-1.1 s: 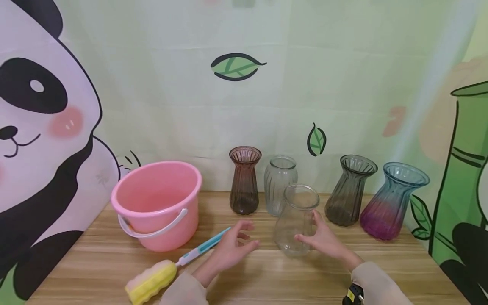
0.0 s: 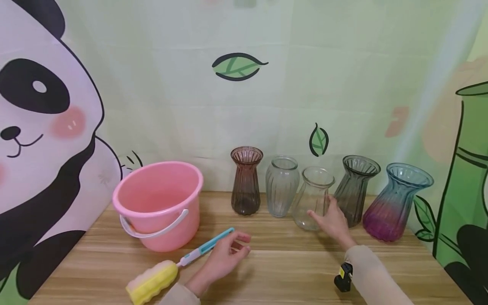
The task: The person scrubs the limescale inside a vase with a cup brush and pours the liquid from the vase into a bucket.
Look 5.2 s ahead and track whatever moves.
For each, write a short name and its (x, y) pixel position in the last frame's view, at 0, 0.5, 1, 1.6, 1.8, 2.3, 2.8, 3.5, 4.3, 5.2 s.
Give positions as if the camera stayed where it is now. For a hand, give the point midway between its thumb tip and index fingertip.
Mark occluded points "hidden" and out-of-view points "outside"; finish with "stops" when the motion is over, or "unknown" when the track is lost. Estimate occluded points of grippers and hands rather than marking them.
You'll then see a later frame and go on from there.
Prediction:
smoky grey ribbed glass vase: (353, 191) (353, 191) (353, 191) (353, 190) (353, 192) (357, 202) (341, 215) (285, 232) (253, 240) (251, 241)
left hand: (248, 236) (246, 239) (243, 242) (245, 245) (245, 246) (249, 247) (272, 238) (279, 229) (250, 235) (226, 227)
right hand: (311, 198) (341, 186) (350, 179) (344, 182) (344, 184) (349, 193) (331, 205) (278, 222) (248, 230) (253, 235)

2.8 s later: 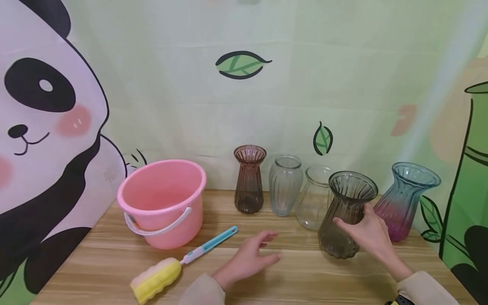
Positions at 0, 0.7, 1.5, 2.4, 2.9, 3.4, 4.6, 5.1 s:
smoky grey ribbed glass vase: (345, 215) (288, 232) (256, 239) stops
yellow sponge cup brush with blue handle: (185, 260) (185, 260) (185, 260) (185, 260) (184, 261) (183, 262) (191, 233) (170, 181)
left hand: (275, 237) (282, 228) (253, 234) (228, 226) (232, 227) (234, 223) (184, 169) (110, 144)
right hand: (335, 204) (281, 221) (250, 228) (255, 234) (255, 235) stops

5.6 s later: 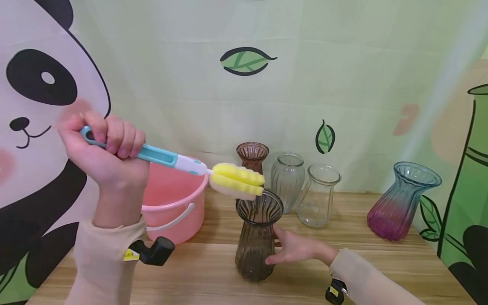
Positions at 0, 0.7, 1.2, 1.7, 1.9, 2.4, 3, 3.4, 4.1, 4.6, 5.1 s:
yellow sponge cup brush with blue handle: (191, 166) (227, 181) (247, 182) (259, 206) (261, 221) (261, 236) (260, 220) (261, 203) (262, 235) (262, 235) (263, 204)
left hand: (105, 131) (180, 132) (228, 125) (258, 155) (262, 173) (267, 186) (262, 170) (258, 150) (264, 185) (262, 184) (264, 149)

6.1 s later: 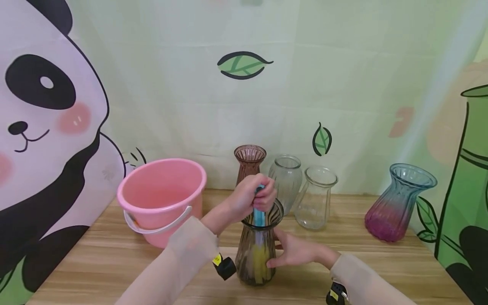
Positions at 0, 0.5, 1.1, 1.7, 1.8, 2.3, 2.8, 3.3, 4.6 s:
yellow sponge cup brush with blue handle: (259, 237) (260, 225) (261, 207) (263, 238) (263, 238) (262, 223) (262, 207) (263, 237) (263, 208)
left hand: (260, 186) (261, 175) (261, 157) (266, 189) (266, 189) (264, 173) (263, 156) (269, 187) (264, 156)

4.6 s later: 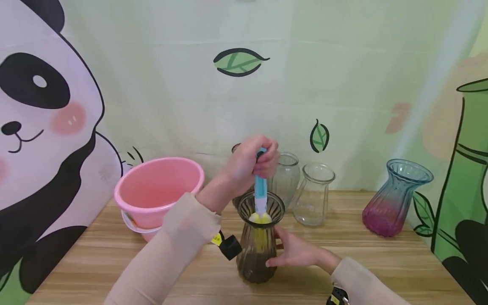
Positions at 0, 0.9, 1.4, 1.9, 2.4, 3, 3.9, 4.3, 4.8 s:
yellow sponge cup brush with blue handle: (261, 206) (261, 235) (261, 219) (263, 203) (260, 234) (260, 236) (250, 199) (249, 194) (241, 184)
left hand: (261, 154) (262, 186) (262, 164) (264, 151) (264, 182) (261, 181) (230, 145) (228, 137) (206, 126)

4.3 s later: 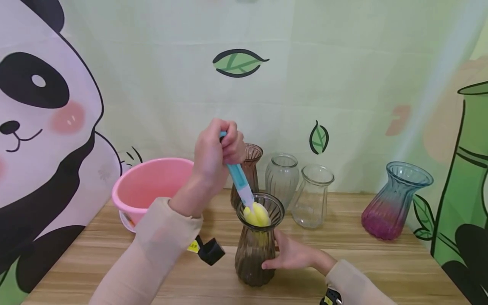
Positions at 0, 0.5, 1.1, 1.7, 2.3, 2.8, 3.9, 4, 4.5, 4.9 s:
yellow sponge cup brush with blue handle: (246, 196) (238, 185) (169, 175) (168, 227) (193, 230) (194, 237) (198, 248) stops
left hand: (225, 138) (203, 128) (98, 119) (200, 169) (233, 188) (239, 201) (242, 219) (242, 218) (232, 201) (169, 181)

